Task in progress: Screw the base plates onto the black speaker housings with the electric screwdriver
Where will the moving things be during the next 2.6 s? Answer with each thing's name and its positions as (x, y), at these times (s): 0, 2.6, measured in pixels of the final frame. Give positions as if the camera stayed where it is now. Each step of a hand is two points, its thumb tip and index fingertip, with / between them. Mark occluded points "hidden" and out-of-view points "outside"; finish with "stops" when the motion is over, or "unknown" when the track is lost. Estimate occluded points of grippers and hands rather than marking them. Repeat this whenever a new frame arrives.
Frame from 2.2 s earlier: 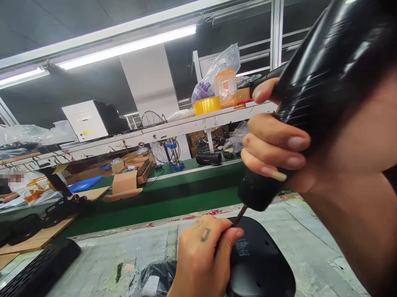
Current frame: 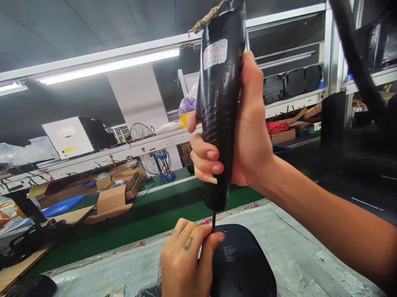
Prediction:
black electric screwdriver: (218, 111) (190, 145)
left hand: (213, 232)/(214, 239) (190, 219)/(196, 227)
right hand: (251, 53)/(195, 131) (197, 95)/(174, 171)

